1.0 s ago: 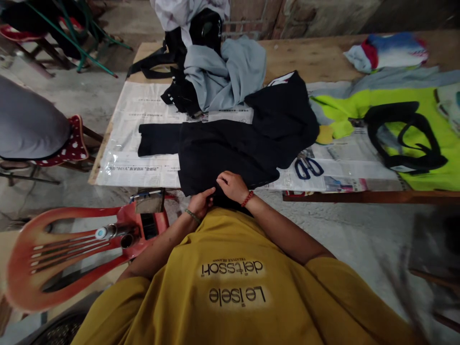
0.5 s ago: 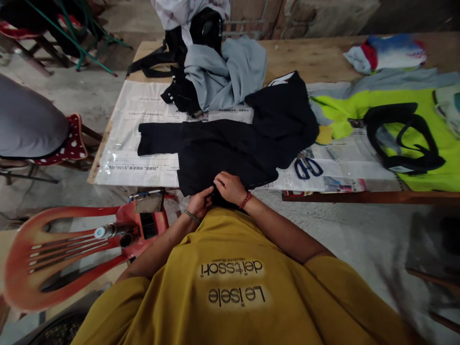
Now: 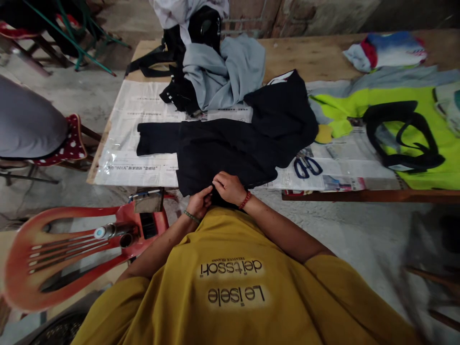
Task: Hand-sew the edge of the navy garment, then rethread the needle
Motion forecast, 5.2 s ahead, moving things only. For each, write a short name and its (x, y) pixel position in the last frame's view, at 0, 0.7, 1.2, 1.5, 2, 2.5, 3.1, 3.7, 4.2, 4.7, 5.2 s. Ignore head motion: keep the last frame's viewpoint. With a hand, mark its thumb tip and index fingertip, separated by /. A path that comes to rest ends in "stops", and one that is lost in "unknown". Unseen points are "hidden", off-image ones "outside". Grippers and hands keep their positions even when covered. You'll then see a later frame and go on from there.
left hand: (214, 186)/(208, 192) (210, 179)/(207, 186) (201, 174)/(202, 171) (216, 186)/(209, 166) (208, 172)/(205, 179) (208, 172)/(204, 180) (211, 174)/(212, 176) (210, 173)/(210, 177) (212, 174)/(212, 176) stops
right hand: (214, 181)/(213, 185) (216, 185)/(214, 170) (222, 177)/(215, 178) (220, 174)/(217, 179) (219, 169)/(218, 171) (215, 175)/(213, 174) (219, 177)/(213, 169) (213, 174)/(210, 174) (213, 176)/(209, 177) (215, 169)/(214, 170) (216, 171)/(213, 173)

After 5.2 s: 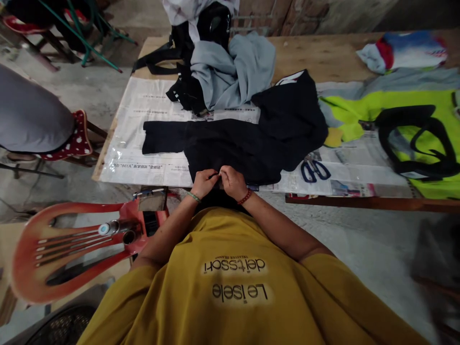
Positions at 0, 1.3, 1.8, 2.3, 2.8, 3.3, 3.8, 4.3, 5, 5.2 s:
sewing needle with thread: (219, 172) hidden hidden (230, 166) (247, 154) (254, 150) (265, 144) (232, 177) (228, 177) (227, 177)
left hand: (218, 175)/(220, 178) (217, 175)/(218, 177) (210, 178)/(214, 174) (206, 175)/(215, 166) (210, 173)/(216, 168) (218, 172)/(219, 169) (219, 170)/(219, 172) (217, 175)/(219, 171) (222, 175)/(225, 173) (222, 176)/(225, 174)
right hand: (222, 173)/(219, 174) (220, 178)/(212, 176) (225, 177)/(218, 176) (233, 168)/(225, 167) (250, 156)/(244, 153) (260, 153)/(253, 147) (271, 144)/(264, 141) (236, 178)/(230, 177) (230, 180)/(225, 181) (229, 180)/(224, 181)

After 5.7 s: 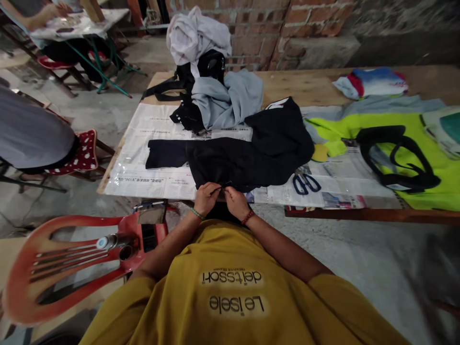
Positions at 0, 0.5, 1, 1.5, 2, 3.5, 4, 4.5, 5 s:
sewing needle with thread: (223, 189) (222, 188) (220, 183) (222, 181) (222, 180) (229, 168) (220, 178) (221, 189) (220, 189)
right hand: (225, 192)/(221, 193) (224, 191)/(222, 194) (224, 189)/(222, 193) (225, 180)/(221, 180) (223, 179)/(221, 182) (228, 167)/(223, 167) (225, 177)/(218, 179) (229, 186)/(221, 190) (229, 186)/(220, 190)

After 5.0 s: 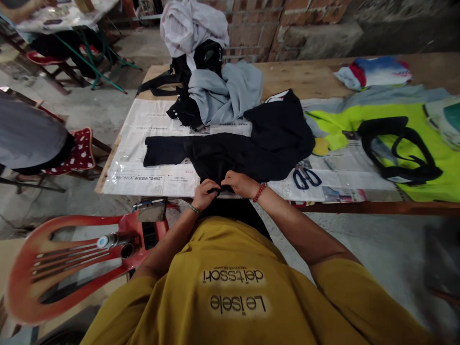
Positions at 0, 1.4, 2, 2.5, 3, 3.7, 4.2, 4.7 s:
sewing needle with thread: (220, 186) hidden (236, 174) (223, 185) (223, 185) (218, 182) (224, 179) (231, 172)
right hand: (228, 183)/(220, 187) (217, 181)/(219, 187) (237, 172)/(235, 177) (223, 187)/(220, 185) (225, 185)/(224, 189) (220, 181)/(216, 181) (227, 176)/(227, 177) (235, 166)/(237, 169)

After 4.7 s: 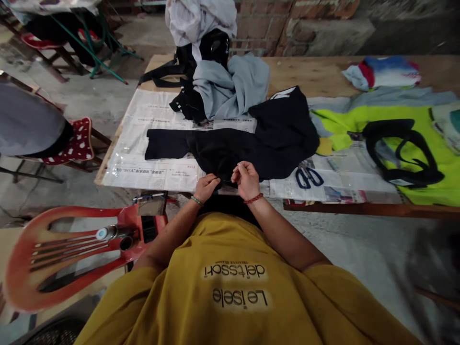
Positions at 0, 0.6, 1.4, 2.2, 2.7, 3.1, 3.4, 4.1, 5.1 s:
sewing needle with thread: (236, 168) (226, 163) (241, 160) hidden hidden hidden hidden hidden hidden
left hand: (220, 178)/(215, 187) (220, 178)/(215, 186) (217, 179)/(213, 181) (202, 171)/(212, 172) (198, 165)/(213, 175) (208, 172)/(222, 180) (216, 182)/(225, 179) (223, 217)/(227, 215) (212, 184)/(216, 183)
right hand: (240, 162)/(242, 165) (228, 164)/(225, 162) (250, 154)/(246, 150) (228, 183)/(224, 184) (228, 184)/(224, 185) (228, 184)/(223, 186) (229, 184)/(224, 185) (231, 182)/(228, 182) (229, 187)/(225, 188)

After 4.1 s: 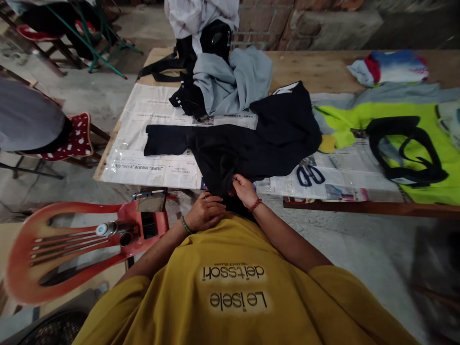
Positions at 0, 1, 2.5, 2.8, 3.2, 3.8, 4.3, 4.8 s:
sewing needle with thread: hidden hidden hidden (224, 183) (224, 180) (220, 172) (222, 170) (231, 166)
left hand: (222, 214)/(226, 212) (211, 181)/(216, 181) (222, 184)/(224, 184) (219, 180)/(221, 179) (219, 182)/(221, 181) (218, 175)/(221, 173) stops
right hand: (231, 179)/(227, 180) (229, 184)/(224, 185) (227, 185)/(223, 188) (225, 183)/(223, 186) (227, 179)/(225, 184) (222, 171)/(220, 173) (224, 167)/(223, 168) (230, 158)/(233, 159)

